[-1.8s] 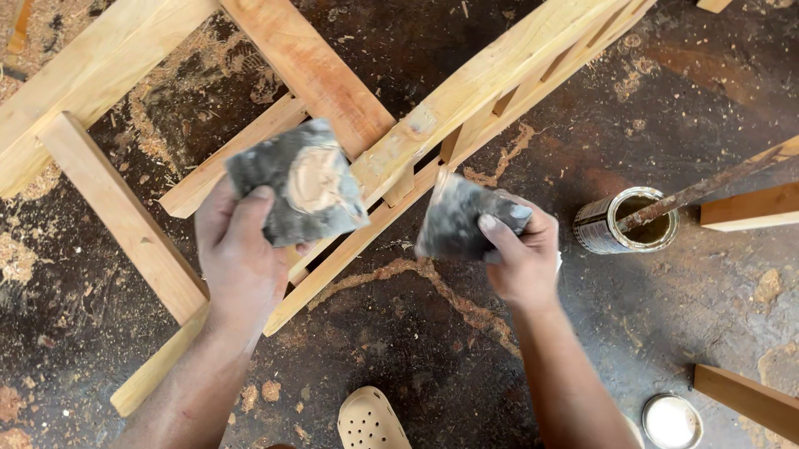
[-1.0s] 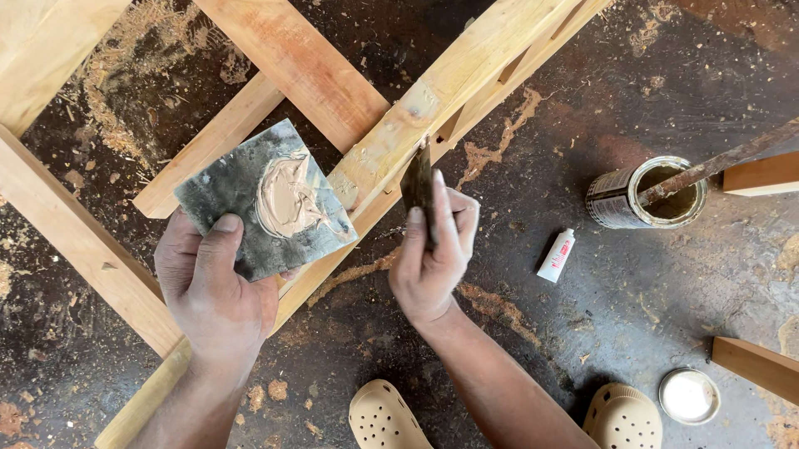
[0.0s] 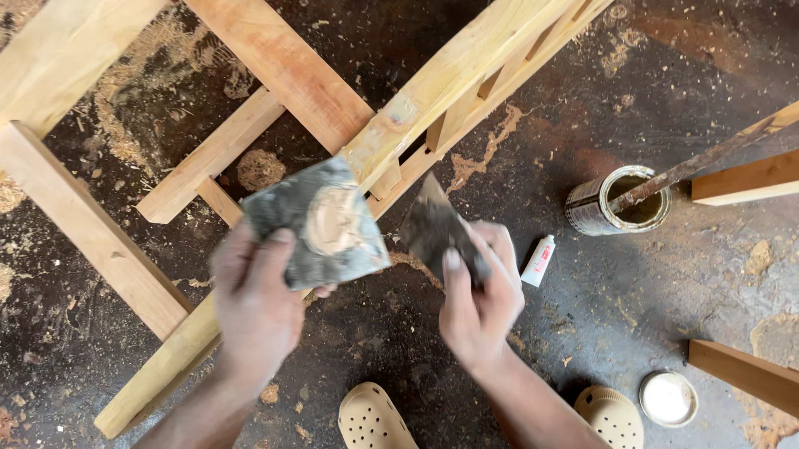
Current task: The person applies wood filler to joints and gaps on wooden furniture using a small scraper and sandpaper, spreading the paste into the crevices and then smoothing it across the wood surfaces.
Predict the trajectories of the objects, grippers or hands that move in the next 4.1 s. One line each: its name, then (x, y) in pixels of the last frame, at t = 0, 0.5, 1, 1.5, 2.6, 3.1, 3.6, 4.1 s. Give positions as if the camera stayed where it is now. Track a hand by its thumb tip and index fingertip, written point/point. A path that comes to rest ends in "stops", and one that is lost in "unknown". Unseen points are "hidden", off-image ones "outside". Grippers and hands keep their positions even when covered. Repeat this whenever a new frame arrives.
square metal plate with a blob of wood filler: (316, 224) (299, 204) (320, 195) (378, 207) (253, 195) (285, 195) (255, 206) (249, 201)
thin metal scraper blade: (442, 229) (439, 177) (385, 213) (426, 208) outside (576, 2) (543, 27) (514, 49)
left hand: (288, 237)/(307, 227) (263, 214)/(275, 196) (282, 206)/(287, 196) (354, 193)/(378, 191) (233, 214)/(237, 192) (262, 205)/(277, 200) (251, 235)/(257, 229) (242, 235)/(239, 219)
right hand: (450, 256)/(447, 226) (453, 207)/(446, 179) (412, 238)/(414, 211) (487, 211)/(449, 211) outside outside (589, 9)/(539, 26) (552, 48)/(513, 53)

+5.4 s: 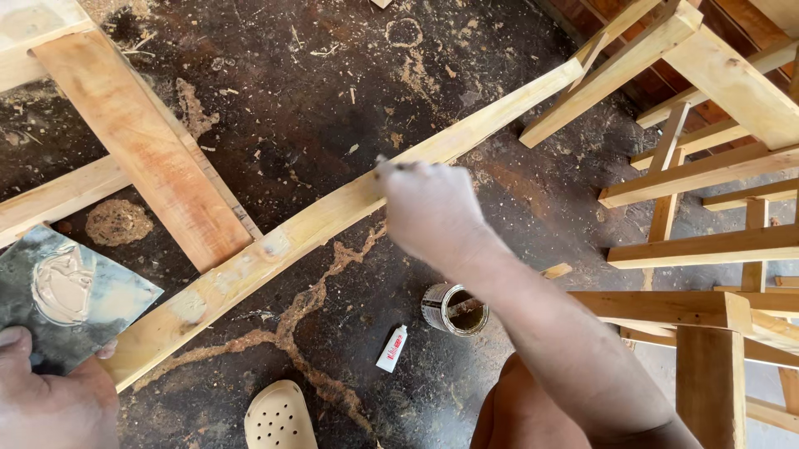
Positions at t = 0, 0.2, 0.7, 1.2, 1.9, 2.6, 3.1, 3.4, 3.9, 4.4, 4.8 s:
square metal plate with a blob of wood filler: (69, 297) (65, 297) (54, 304) (50, 301) (264, 330) (310, 316) (308, 329) (313, 334) (348, 321) (368, 300) (384, 289)
thin metal scraper blade: (397, 167) (376, 199) (457, 135) (513, 135) (384, 256) (375, 329) (375, 347) (393, 343) (460, 314) (413, 322) (427, 305)
left hand: (14, 337)/(17, 326) (60, 335)/(59, 324) (21, 354)/(35, 340) (11, 353)/(29, 348) (222, 349)/(225, 330) (283, 327)/(295, 304) (285, 342)/(299, 322) (294, 341)/(309, 324) (322, 340)/(340, 324) (357, 332)/(364, 324) (227, 329)/(238, 320)
right hand: (408, 189)/(384, 164) (416, 195)/(380, 171) (487, 147)/(449, 139) (519, 155)/(484, 151) (398, 269)/(387, 235) (380, 340)/(378, 311) (386, 357)/(375, 330) (404, 358)/(392, 335) (481, 311)/(477, 301) (426, 333)/(428, 314) (443, 315)/(447, 300)

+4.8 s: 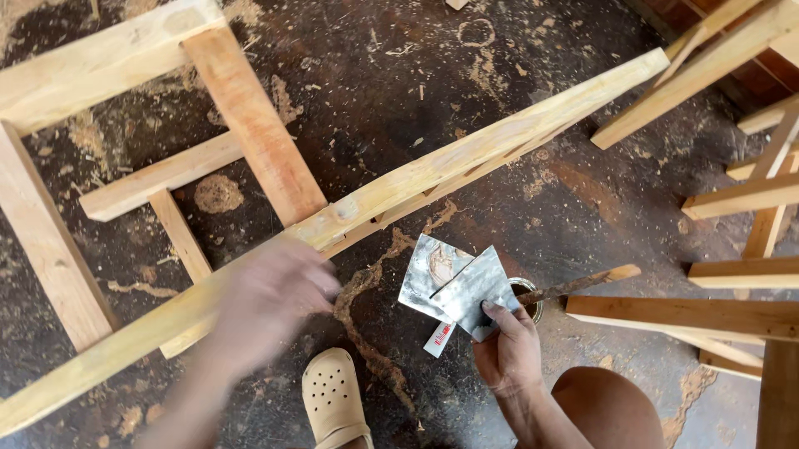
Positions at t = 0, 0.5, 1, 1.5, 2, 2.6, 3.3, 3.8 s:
square metal plate with a blob of wood filler: (436, 274) (432, 286) (432, 318) (429, 311) (401, 339) (310, 378) (335, 408) (341, 395)
thin metal scraper blade: (476, 293) (476, 299) (474, 323) (470, 313) (437, 331) (393, 357) (360, 398) (380, 441)
wooden chair frame with slatted back: (308, 221) (308, 217) (215, 307) (164, 352) (190, 352) (132, 356) stops
left hand: (308, 271)/(317, 267) (240, 64)/(248, 75) (108, 190)/(124, 194) (163, 367)/(185, 344) (263, 416)/(251, 404) (298, 401)/(311, 402) (309, 399)/(317, 385) (314, 391)/(324, 379)
right hand: (491, 304)/(495, 290) (493, 313)/(495, 300) (486, 328)/(486, 312) (482, 320)/(479, 303) (452, 336)/(449, 323) (402, 357)/(391, 337) (397, 395)/(369, 398) (411, 418)/(378, 432)

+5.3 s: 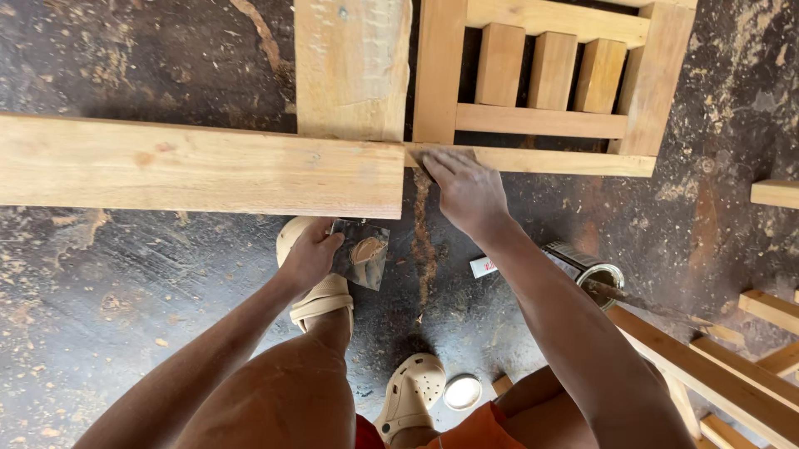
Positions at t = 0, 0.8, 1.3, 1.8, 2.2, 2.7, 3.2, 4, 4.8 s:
square metal plate with a blob of wood filler: (361, 254) (390, 229) (392, 235) (388, 223) (419, 211) (419, 246) (421, 246) (421, 256) (412, 257)
thin metal scraper blade: (431, 157) (457, 211) (449, 186) (448, 183) (463, 220) (477, 139) (454, 128) (458, 156) (452, 166)
left hand: (339, 234)/(344, 220) (370, 219)/(376, 223) (374, 220)/(378, 224) (373, 215)/(374, 199) (411, 197)/(416, 188) (411, 231)/(414, 221) (416, 234)/(421, 220) (417, 243)/(421, 231) (412, 243)/(417, 232)
right hand: (452, 178)/(426, 163) (457, 228)/(453, 204) (470, 204)/(454, 190) (484, 198)/(455, 186) (495, 230)/(463, 219) (500, 151)/(476, 140) (472, 147)/(465, 131) (469, 161)/(448, 151) (460, 183)/(439, 168)

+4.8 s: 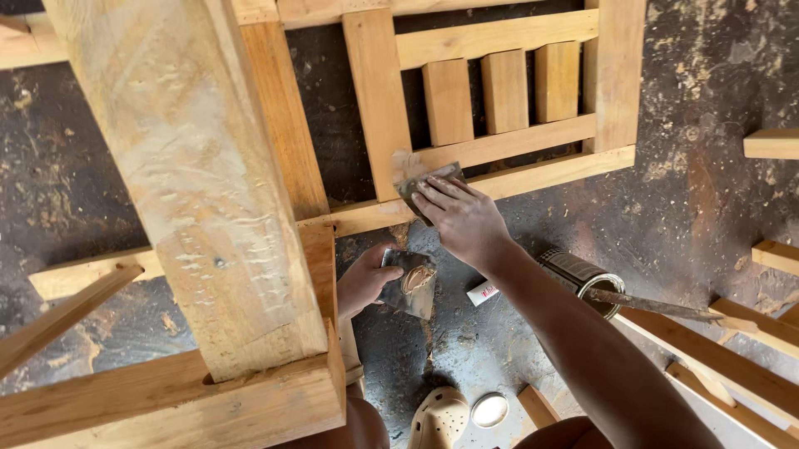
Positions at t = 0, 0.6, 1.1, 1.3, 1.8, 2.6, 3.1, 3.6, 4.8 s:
square metal plate with a blob of wood filler: (407, 282) (400, 291) (378, 246) (391, 241) (395, 254) (384, 267) (384, 262) (392, 237) (393, 243)
thin metal scraper blade: (429, 190) (409, 184) (415, 190) (420, 248) (446, 255) (448, 152) (437, 138) (436, 235) (445, 138)
left hand: (405, 269)/(409, 255) (391, 279)/(396, 262) (362, 252)/(369, 231) (365, 239)/(373, 227) (380, 245)/(389, 229) (370, 259)/(379, 237) (370, 259)/(376, 239) (378, 230)/(384, 213) (378, 235)/(384, 225)
right hand: (440, 206)/(417, 194) (435, 187)/(393, 173) (443, 208)/(419, 187) (429, 256)/(422, 233) (472, 267)/(440, 260) (477, 163)/(443, 148) (476, 161)/(436, 146) (475, 228)/(439, 224) (480, 150)/(441, 144)

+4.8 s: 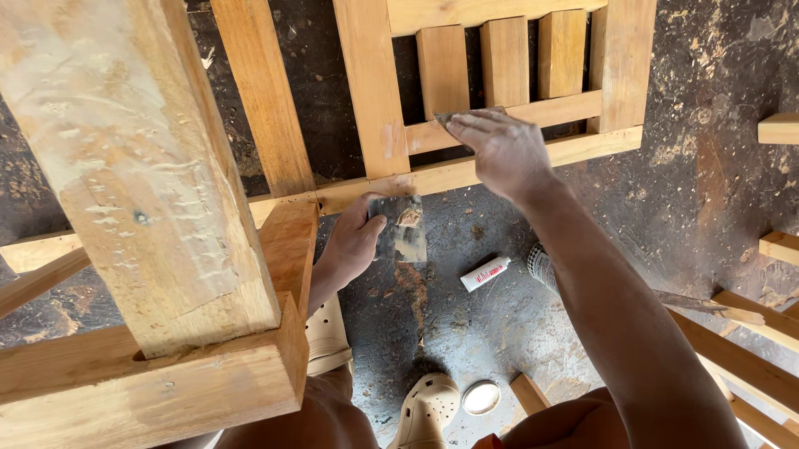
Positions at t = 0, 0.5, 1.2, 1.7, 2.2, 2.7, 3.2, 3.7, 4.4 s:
square metal plate with a blob of wood filler: (398, 227) (400, 236) (395, 256) (396, 258) (382, 263) (432, 262) (439, 241) (485, 197) (468, 235)
thin metal scraper blade: (454, 121) (465, 148) (502, 150) (496, 137) (556, 120) (539, 135) (542, 159) (501, 264) hidden
left hand: (383, 218)/(389, 208) (385, 225)/(390, 219) (382, 246)/(392, 232) (384, 247)/(394, 235) (370, 251)/(381, 238) (415, 249)/(425, 240) (428, 228)/(440, 218) (462, 191)/(470, 182) (455, 225)/(461, 217)
right hand: (490, 135)/(450, 128) (512, 152)/(466, 139) (540, 147)/(501, 139) (542, 151)/(488, 142) (591, 128)/(557, 117) (574, 141)/(535, 134) (559, 163)/(530, 142) (519, 256)/(505, 241) (563, 128)/(566, 124)

